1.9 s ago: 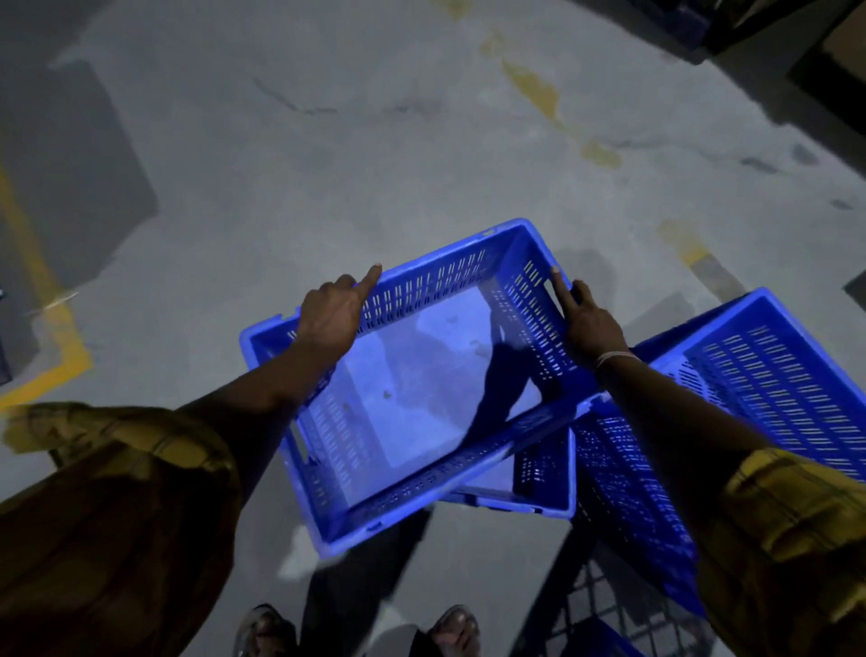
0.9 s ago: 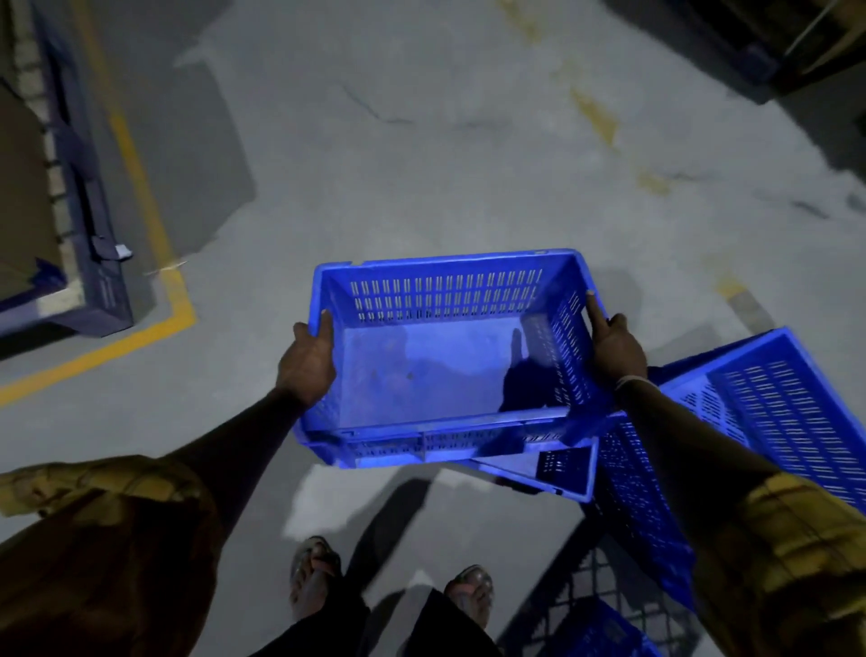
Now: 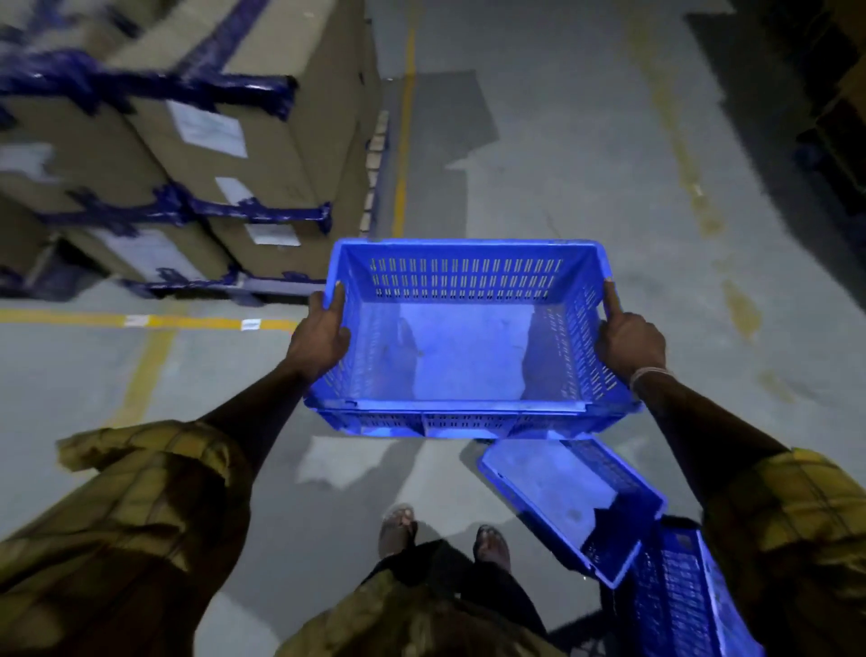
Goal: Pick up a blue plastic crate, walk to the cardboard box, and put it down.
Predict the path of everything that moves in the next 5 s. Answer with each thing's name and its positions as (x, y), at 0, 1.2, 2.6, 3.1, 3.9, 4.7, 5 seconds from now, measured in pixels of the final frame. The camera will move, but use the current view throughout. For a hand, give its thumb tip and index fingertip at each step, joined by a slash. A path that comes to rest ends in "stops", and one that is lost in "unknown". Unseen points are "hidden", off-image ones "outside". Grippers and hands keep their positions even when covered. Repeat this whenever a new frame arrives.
blue crate with solid bottom: (468, 341) (29, 524) outside outside outside outside outside
left hand: (341, 331)/(336, 284) outside outside outside outside outside outside
right hand: (605, 326)/(615, 279) (156, 359)/(122, 321) outside outside outside outside outside

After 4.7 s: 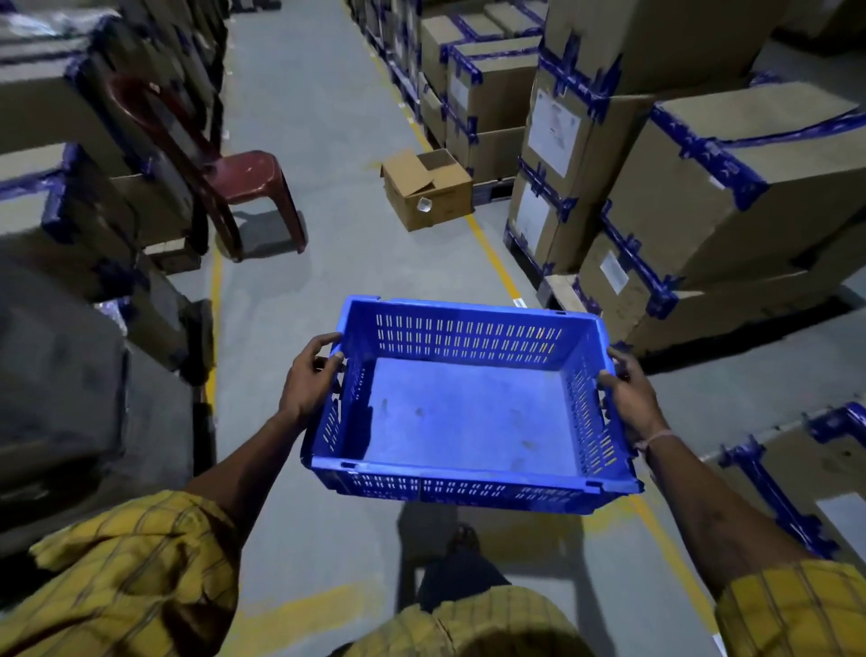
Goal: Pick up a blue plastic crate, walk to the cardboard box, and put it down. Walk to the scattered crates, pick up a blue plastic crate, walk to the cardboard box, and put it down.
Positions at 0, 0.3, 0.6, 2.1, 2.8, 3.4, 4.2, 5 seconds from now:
blue crate with solid bottom: (470, 406) (467, 361) (466, 332) (476, 273) (495, 308) (490, 321) (486, 321) (481, 321)
left hand: (339, 354)/(342, 339) (351, 273)/(355, 261) (357, 221)/(362, 214) (428, 134)/(437, 133) (466, 209)/(473, 207) (463, 235)/(471, 233) (464, 231)/(472, 229) (487, 169)/(502, 171)
right hand: (602, 374)/(606, 353) (579, 303)/(579, 286) (548, 264)/(549, 249) (493, 202)/(507, 197) (508, 273)/(520, 270) (509, 286)/(514, 284) (497, 284)/(508, 285) (489, 221)/(507, 231)

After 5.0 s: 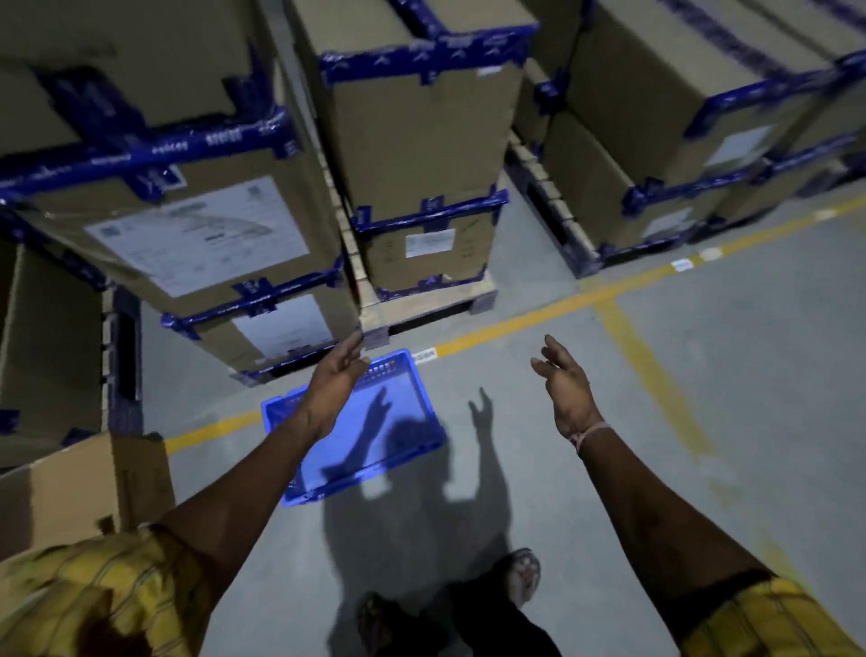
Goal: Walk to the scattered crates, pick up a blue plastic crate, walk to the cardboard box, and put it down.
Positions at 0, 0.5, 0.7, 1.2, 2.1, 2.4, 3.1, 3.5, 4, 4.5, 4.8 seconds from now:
left hand: (365, 366)/(359, 339) (668, 323)/(655, 287) (825, 330)/(811, 291) outside outside outside outside outside outside outside outside
right hand: (533, 368)/(542, 342) outside outside outside outside outside outside outside outside outside outside

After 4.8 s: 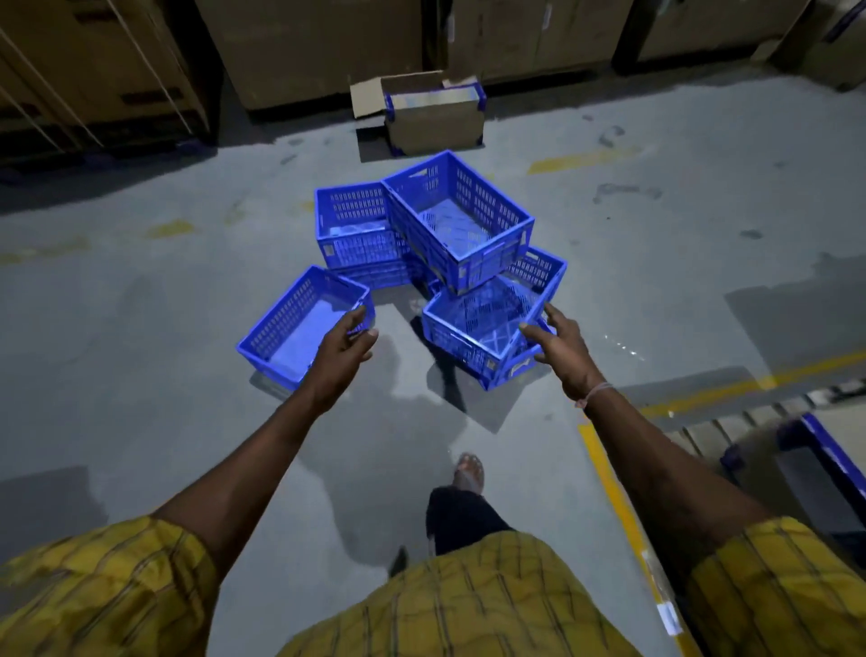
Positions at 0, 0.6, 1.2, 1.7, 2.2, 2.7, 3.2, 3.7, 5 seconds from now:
blue crate with lattice bottom: (457, 219) (457, 219) (457, 219) (457, 225) (462, 247) (479, 241) (515, 248) (547, 296) outside
left hand: (373, 332)/(363, 309) (388, 169)/(385, 154) (408, 133)/(413, 119) (421, 151)/(427, 135) (415, 173)/(425, 159) (429, 156)/(445, 144) (466, 134)/(489, 127) (522, 161)/(555, 154) (764, 571)/(823, 631)
right hand: (523, 323)/(542, 301) (486, 189)/(511, 183) (462, 178)/(492, 171) (480, 202)/(512, 199) (477, 234)/(505, 230) (503, 225)/(526, 226) (537, 239)/(563, 237) (530, 303)/(568, 306) outside

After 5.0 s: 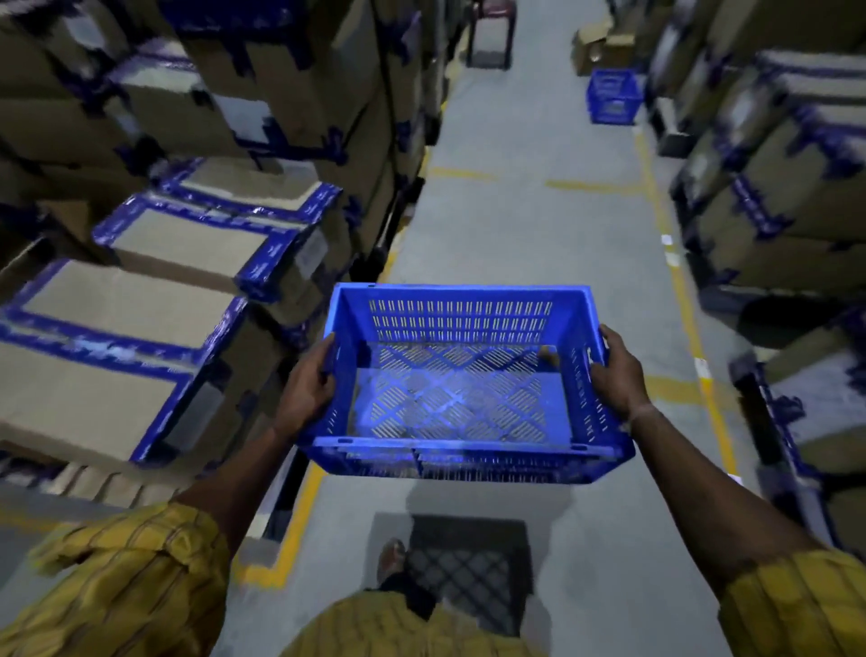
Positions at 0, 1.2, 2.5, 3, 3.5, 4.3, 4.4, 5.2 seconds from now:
blue crate with lattice bottom: (464, 385) (564, 148) (590, 27) (582, 6) outside outside outside outside
left hand: (343, 377)/(333, 346) (484, 132)/(485, 115) (538, 14)/(539, 6) outside outside outside outside outside
right hand: (593, 362)/(600, 327) (656, 149)/(661, 132) (653, 25)/(658, 14) (636, 5)/outside outside outside outside outside

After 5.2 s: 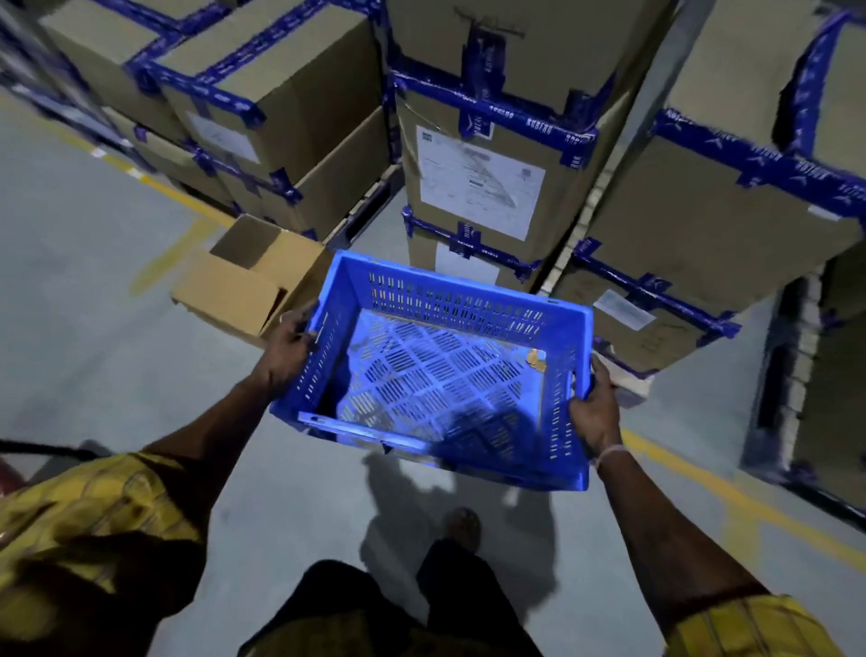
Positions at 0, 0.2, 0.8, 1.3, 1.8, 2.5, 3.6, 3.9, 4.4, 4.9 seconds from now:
blue crate with lattice bottom: (440, 371) (440, 368) (458, 366) (461, 364) (452, 371) (457, 371) (452, 363) (452, 363) (452, 363) hidden
left hand: (311, 336)/(316, 307) (322, 317)/(328, 291) (370, 325)/(375, 309) (380, 321)/(384, 308) (372, 326)/(375, 314) (376, 343)/(377, 320) (422, 385)/(439, 337) (492, 457)/(532, 399) outside outside
right hand: (568, 396)/(585, 358) (544, 390)/(565, 357) (517, 392)/(531, 372) (517, 383)/(525, 377) (502, 395)/(517, 384) (493, 416)/(510, 388) (512, 461)/(568, 458) (601, 604)/(688, 636) outside outside

